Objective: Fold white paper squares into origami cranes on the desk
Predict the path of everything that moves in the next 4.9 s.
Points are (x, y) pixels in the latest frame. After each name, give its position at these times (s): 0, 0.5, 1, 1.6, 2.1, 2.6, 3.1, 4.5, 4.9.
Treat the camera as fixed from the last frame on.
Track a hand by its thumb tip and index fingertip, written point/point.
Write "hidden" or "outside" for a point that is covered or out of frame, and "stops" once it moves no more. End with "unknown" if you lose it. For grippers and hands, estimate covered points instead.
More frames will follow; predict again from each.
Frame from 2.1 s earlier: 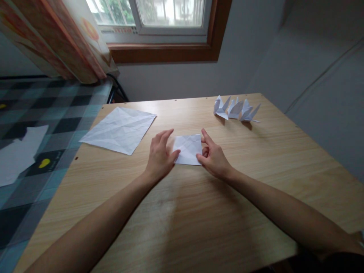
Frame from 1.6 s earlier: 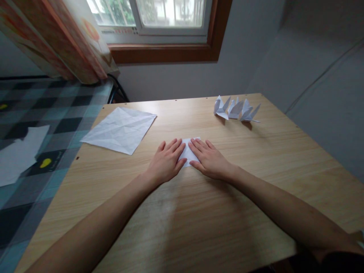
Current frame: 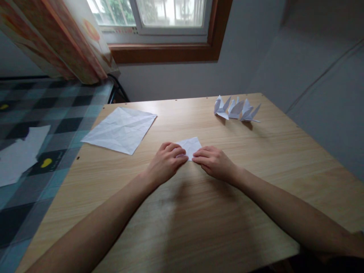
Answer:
white folded origami paper: (189, 149) (191, 152) (191, 154) (192, 156) (191, 154) (191, 154) (192, 153) (193, 156) (189, 152)
left hand: (185, 160)/(187, 160) (183, 162)/(184, 161) (186, 163)/(186, 150) (186, 167)/(189, 149) (190, 172)/(189, 149) (189, 175)/(189, 149) (190, 175)/(189, 148) (183, 161)/(178, 163) (181, 158)/(175, 162)
right hand: (198, 162)/(192, 163) (195, 174)/(192, 176) (194, 175)/(186, 174) (203, 155)/(199, 156) (196, 155)/(194, 153) (200, 160)/(196, 163) (203, 154)/(196, 148) (206, 152)/(203, 154) (199, 169)/(196, 169)

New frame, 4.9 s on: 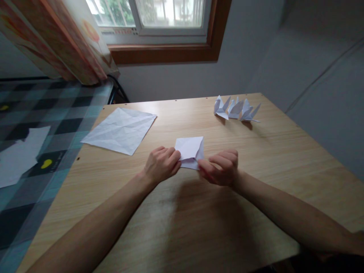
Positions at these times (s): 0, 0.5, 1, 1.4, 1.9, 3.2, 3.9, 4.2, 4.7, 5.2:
white folded origami paper: (189, 152) (189, 152) (188, 150) (189, 149) (188, 151) (184, 150) (195, 146) stops
left hand: (181, 159)/(175, 162) (184, 161)/(177, 165) (183, 163)/(191, 159) (180, 164)/(182, 158) (184, 159)/(182, 156) (170, 141)/(165, 131) (188, 165)/(188, 161) (187, 165)/(190, 163) (188, 165)/(193, 161) (187, 167)/(194, 163)
right hand: (199, 169)/(196, 169) (187, 175)/(185, 162) (190, 168)/(185, 160) (196, 162)/(194, 162) (199, 168)/(202, 171) (195, 175)/(185, 176) (196, 167)/(196, 170) (197, 160)/(199, 165) (199, 149)/(194, 140) (196, 157)/(191, 142)

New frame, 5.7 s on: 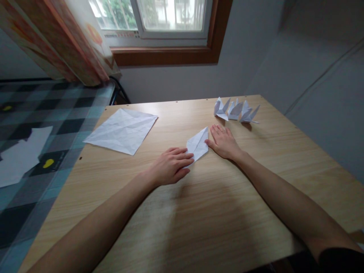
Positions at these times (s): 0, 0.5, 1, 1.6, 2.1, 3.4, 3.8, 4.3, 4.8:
white folded origami paper: (197, 146) (195, 148) (194, 151) (196, 157) (195, 159) (196, 157) (196, 159) (195, 162) (191, 153)
left hand: (189, 169)/(195, 163) (190, 165)/(193, 159) (187, 161)/(190, 152) (187, 160)/(189, 158) (189, 163)/(191, 161) (187, 161)/(190, 155) (188, 161)/(190, 155) (185, 157)/(189, 154) (181, 153)/(182, 147)
right hand: (206, 140)/(209, 128) (201, 149)/(199, 147) (202, 149)/(198, 146) (197, 162)/(193, 150) (187, 180)/(185, 148) (208, 157)/(199, 145) (204, 153)/(199, 152) (203, 155)/(202, 156) (199, 150)/(200, 148)

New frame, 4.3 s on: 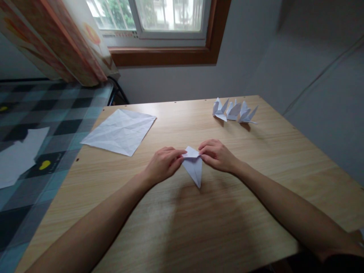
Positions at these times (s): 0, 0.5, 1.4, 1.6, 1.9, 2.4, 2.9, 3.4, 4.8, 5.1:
white folded origami paper: (193, 163) (190, 154) (187, 163) (188, 151) (190, 157) (191, 156) (189, 157) stops
left hand: (183, 158)/(187, 155) (179, 154)/(180, 148) (185, 154)/(185, 145) (185, 153)/(182, 142) (183, 152)/(185, 148) (178, 156)/(184, 158) (183, 158)/(184, 158) (181, 156)/(179, 145) (181, 158)/(186, 155) (184, 162)/(186, 159)
right hand: (201, 156)/(200, 158) (198, 151)/(198, 150) (196, 154)/(199, 153) (196, 151)/(199, 142) (203, 149)/(201, 150) (202, 153)/(197, 157) (197, 156)/(195, 157) (196, 155)/(193, 147) (192, 165)/(192, 165) (189, 167)/(185, 151)

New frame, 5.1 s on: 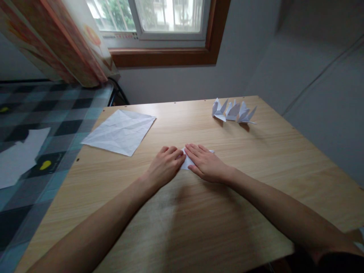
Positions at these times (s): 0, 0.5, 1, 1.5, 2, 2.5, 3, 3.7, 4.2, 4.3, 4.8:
left hand: (183, 162)/(185, 159) (187, 168)/(183, 161) (189, 170)/(182, 166) (185, 162)/(184, 162) (184, 164)/(187, 162) (187, 166)/(189, 162) (187, 165)/(188, 162) (187, 167)/(188, 162) (190, 176)/(188, 163) stops
right hand: (188, 167)/(184, 151) (194, 168)/(193, 150) (192, 168)/(194, 166) (193, 158)/(192, 158) (198, 161)/(202, 166) (195, 153)/(188, 147) (196, 156)/(190, 158) (204, 158)/(200, 159) (198, 165)/(197, 168) (199, 165)/(198, 169) (201, 163)/(202, 168)

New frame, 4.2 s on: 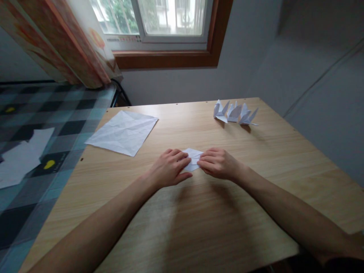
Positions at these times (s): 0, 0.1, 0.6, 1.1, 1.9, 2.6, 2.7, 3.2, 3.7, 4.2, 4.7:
left hand: (193, 176)/(190, 163) (193, 176)/(190, 163) (192, 175)/(190, 162) (184, 162)/(189, 158) (185, 155)/(180, 164) (191, 168)/(188, 168) (192, 169)/(186, 168) (187, 161)/(182, 166) (185, 163)/(189, 163) (188, 167)/(190, 164) (189, 169)/(192, 164)
right hand: (201, 165)/(200, 169) (201, 165)/(201, 169) (204, 163)/(204, 168) (201, 161)/(197, 160) (196, 154)/(206, 164) (192, 170)/(196, 165) (192, 170)/(196, 163) (195, 159)/(197, 160) (195, 164)/(190, 164) (201, 158)/(197, 158) (199, 156)/(192, 152)

